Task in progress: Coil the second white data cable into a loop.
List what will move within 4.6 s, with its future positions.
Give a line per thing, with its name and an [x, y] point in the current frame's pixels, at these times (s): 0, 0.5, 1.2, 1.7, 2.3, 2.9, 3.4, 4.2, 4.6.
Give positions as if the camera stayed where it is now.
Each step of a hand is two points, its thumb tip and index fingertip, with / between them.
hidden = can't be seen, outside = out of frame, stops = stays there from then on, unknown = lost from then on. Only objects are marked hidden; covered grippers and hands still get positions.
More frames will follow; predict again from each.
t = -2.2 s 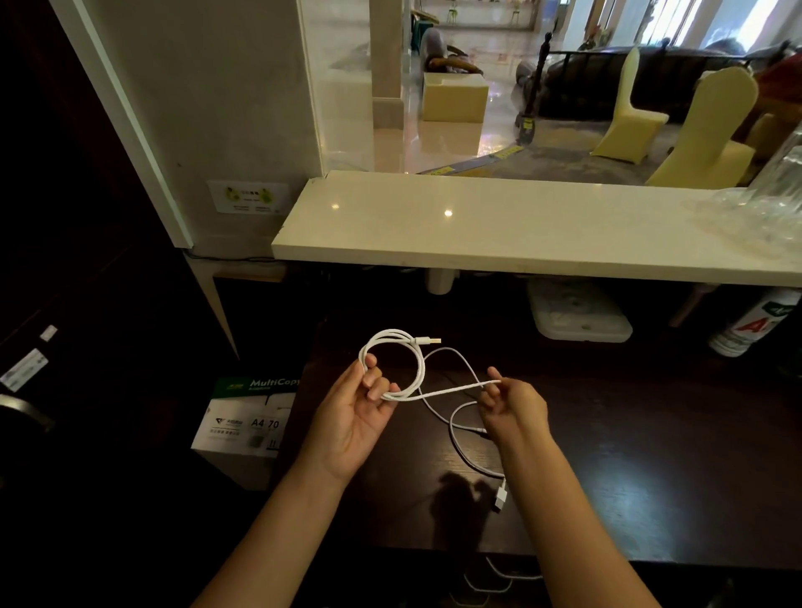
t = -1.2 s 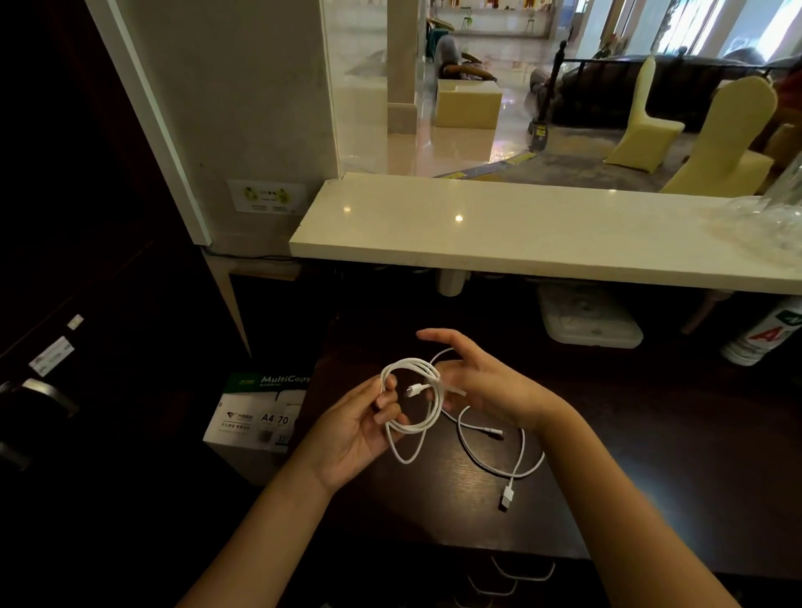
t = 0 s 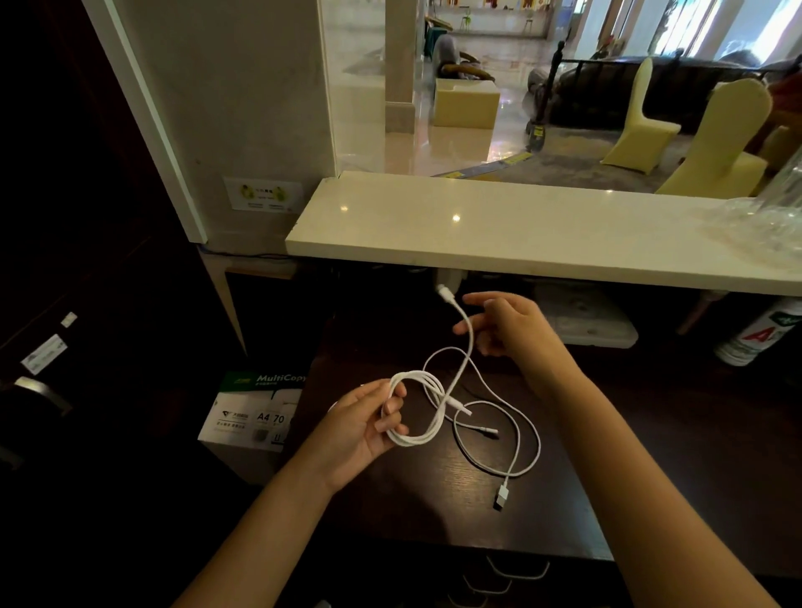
white data cable: [417, 405] [408, 408] [406, 382] [408, 394] [405, 417] [390, 409] [362, 431] [344, 403] [348, 406]
left hand: [395, 382]/[409, 393] [390, 377]/[418, 387] [372, 375]/[391, 368] [378, 382]/[397, 377] [380, 393]/[395, 393] [365, 395]/[384, 393] [344, 443]/[343, 417] [329, 408]/[331, 403] [331, 408]/[334, 401]
right hand: [484, 306]/[460, 300] [425, 393]/[416, 402] [461, 362]/[451, 350] [442, 377]/[417, 377] [395, 386]/[384, 367] [406, 395]/[402, 398] [388, 424]/[382, 429] [365, 408]/[367, 414] [368, 412]/[369, 420]

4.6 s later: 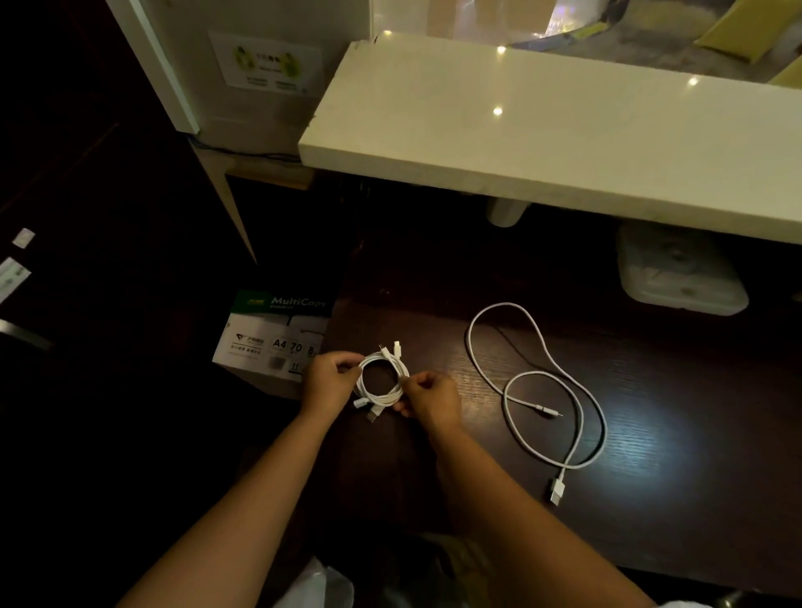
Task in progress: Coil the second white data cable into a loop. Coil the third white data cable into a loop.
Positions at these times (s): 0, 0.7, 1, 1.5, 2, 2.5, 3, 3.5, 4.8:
white data cable: [381, 380] [401, 411] stops
white data cable: [539, 395] [539, 395] [535, 399] [522, 389] [575, 413] [564, 388] [543, 352] [549, 458] [531, 440]
left hand: [358, 369]/[360, 358] [517, 476]/[545, 431] [516, 468]/[523, 450] [495, 379]/[496, 357] [555, 391]/[577, 323] [545, 379]/[559, 398] [508, 272]/[548, 271] [595, 394]/[627, 411] [576, 381]/[604, 399]
right hand: [402, 377]/[402, 386] [545, 480]/[563, 441] [562, 497]/[572, 446] [594, 489]/[587, 471] [676, 387]/[657, 377] outside [645, 333]/[656, 344] [608, 366]/[608, 365] [632, 395]/[602, 378]

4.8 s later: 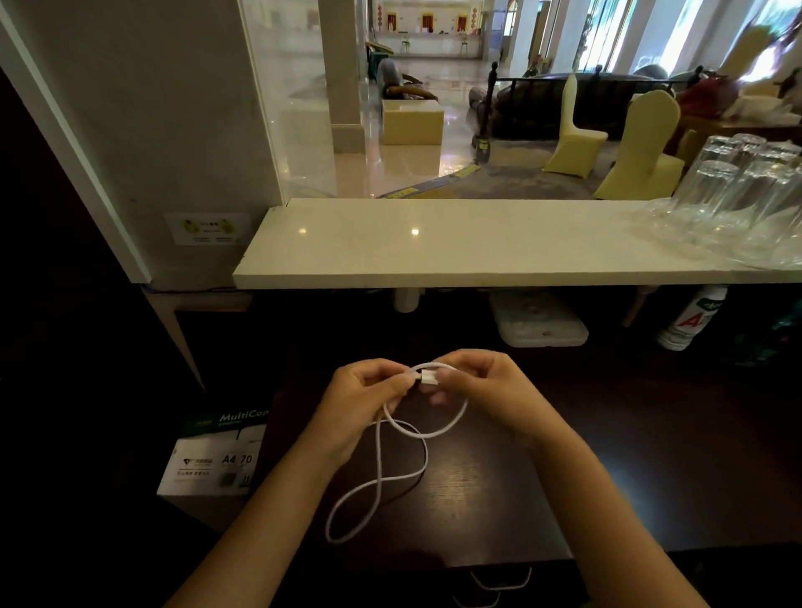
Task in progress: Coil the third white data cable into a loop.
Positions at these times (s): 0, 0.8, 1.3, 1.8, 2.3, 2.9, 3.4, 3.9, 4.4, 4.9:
white data cable: [406, 432] [405, 432] [425, 416] [356, 332] [365, 370] [375, 376] [372, 361] [338, 347] [349, 359] [353, 411]
left hand: [412, 377]/[422, 380] [391, 352]/[422, 360] [413, 385]/[434, 389] [329, 315]/[339, 315] [344, 342]/[353, 349] [367, 367]/[375, 371] [352, 357]/[369, 344] [307, 348]/[326, 327] [312, 354]/[337, 337] [344, 402]/[361, 401]
right hand: [436, 374]/[424, 370] [442, 377]/[440, 369] [471, 352]/[468, 338] [409, 430]/[403, 456] [473, 399]/[491, 412] [422, 348]/[394, 348] [368, 398]/[376, 422] [402, 451]/[382, 471] [441, 428]/[457, 441] [424, 331]/[420, 348]

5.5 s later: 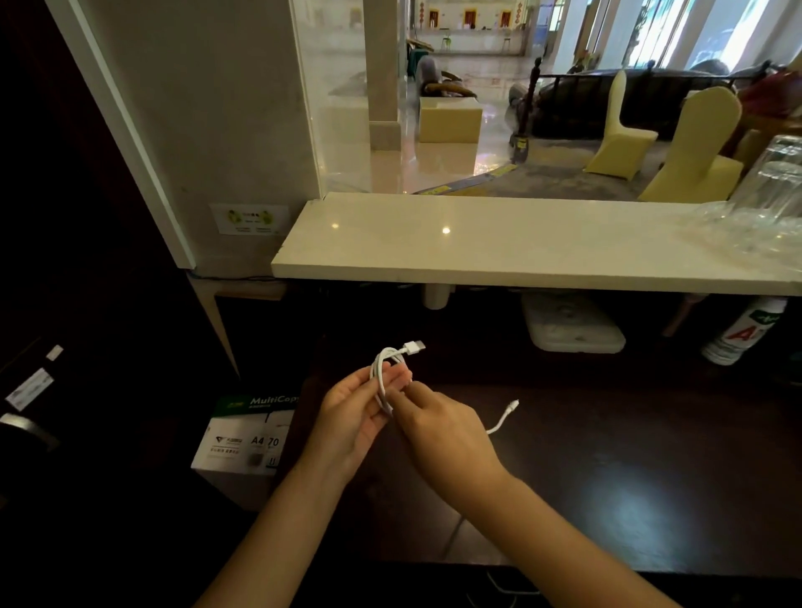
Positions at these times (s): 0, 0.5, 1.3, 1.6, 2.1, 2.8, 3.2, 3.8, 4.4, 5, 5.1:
white data cable: [388, 374] [374, 354] [402, 380] [410, 389] [414, 393] [429, 410] [426, 419] [418, 434] [431, 439] [404, 455] [401, 461]
left hand: [387, 374]/[400, 359] [347, 351]/[361, 342] [371, 370]/[381, 369] [382, 378]/[393, 378] [391, 381]/[404, 383] [408, 389]/[424, 395] [401, 393]/[424, 393] [401, 395]/[420, 392] [414, 404]/[429, 408] [410, 423]/[421, 416] [403, 424]/[418, 421]
right hand: [408, 442]/[392, 401] [446, 438]/[453, 440] [448, 406]/[437, 403] [438, 396]/[434, 367] [430, 379]/[432, 374] [478, 390]/[467, 392] [452, 397]/[445, 414] [409, 410]/[408, 390] [400, 394]/[400, 376] [414, 437]/[418, 430] [409, 443]/[415, 438]

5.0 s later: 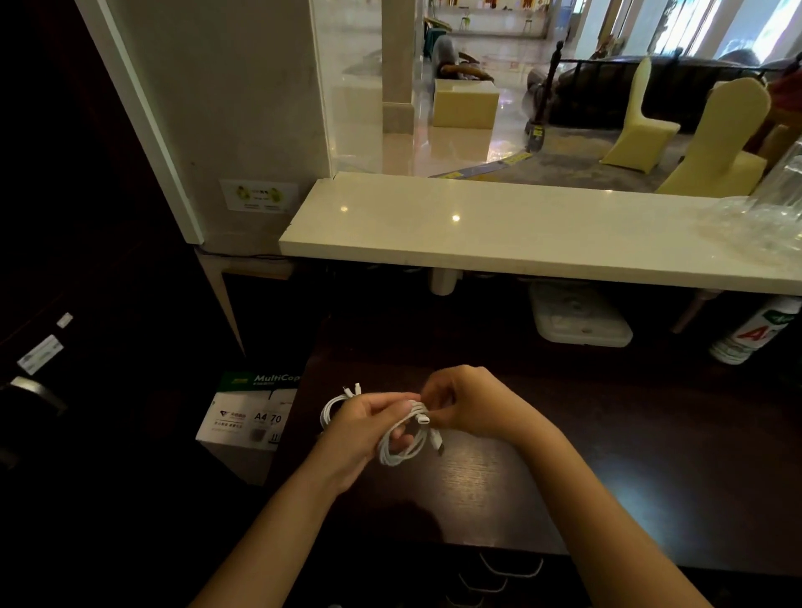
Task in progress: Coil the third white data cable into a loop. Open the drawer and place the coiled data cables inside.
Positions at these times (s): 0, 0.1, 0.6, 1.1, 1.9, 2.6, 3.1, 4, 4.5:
white data cable: [405, 435] [401, 441] [385, 430] [353, 428] [342, 407] stops
left hand: [412, 403]/[424, 398] [405, 404]/[420, 403] [367, 424]/[370, 407] [336, 436]/[341, 420] [324, 410]/[320, 407] [317, 406]/[314, 405] [376, 431]/[368, 418] [442, 554]/[435, 501] [445, 576]/[429, 515]
right hand: [415, 418]/[420, 412] [410, 424]/[416, 419] [400, 415]/[409, 432] [375, 414]/[370, 423] [356, 397]/[359, 403] [368, 397]/[375, 402] [410, 441]/[424, 413] outside/[504, 570] outside/[497, 557]

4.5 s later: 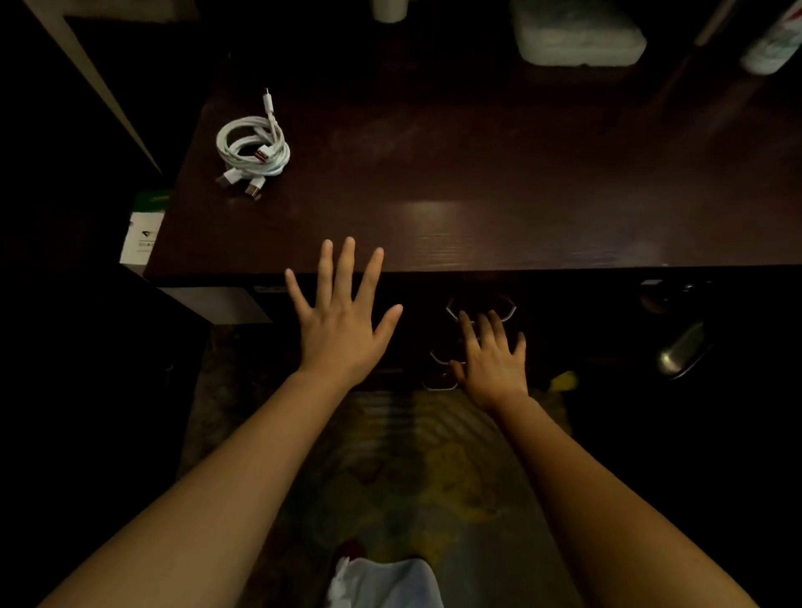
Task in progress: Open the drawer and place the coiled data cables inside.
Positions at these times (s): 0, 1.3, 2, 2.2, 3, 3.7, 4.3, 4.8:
white data cable: [251, 153] [251, 153] [251, 153] [251, 153] [251, 153] [254, 160] [261, 190] [317, 298]
white data cable: [253, 143] [253, 143] [253, 143] [253, 143] [253, 143] [254, 151] [264, 183] [320, 288]
dark wooden drawer: [476, 293] [500, 382] [471, 371] stops
left hand: [398, 303]/[375, 245] [406, 321]/[382, 263] [364, 370]/[332, 332] [299, 365]/[271, 326] [189, 107]/[177, 97] [225, 156]/[228, 151] [236, 197]/[244, 181] [283, 299]/[285, 273]
right hand: [450, 353]/[466, 307] [463, 560]/[487, 495] [456, 439]/[463, 395] [393, 366]/[414, 332] [258, 111]/[283, 79] [272, 147]/[282, 157] [297, 191]/[277, 173] [349, 293]/[337, 267]

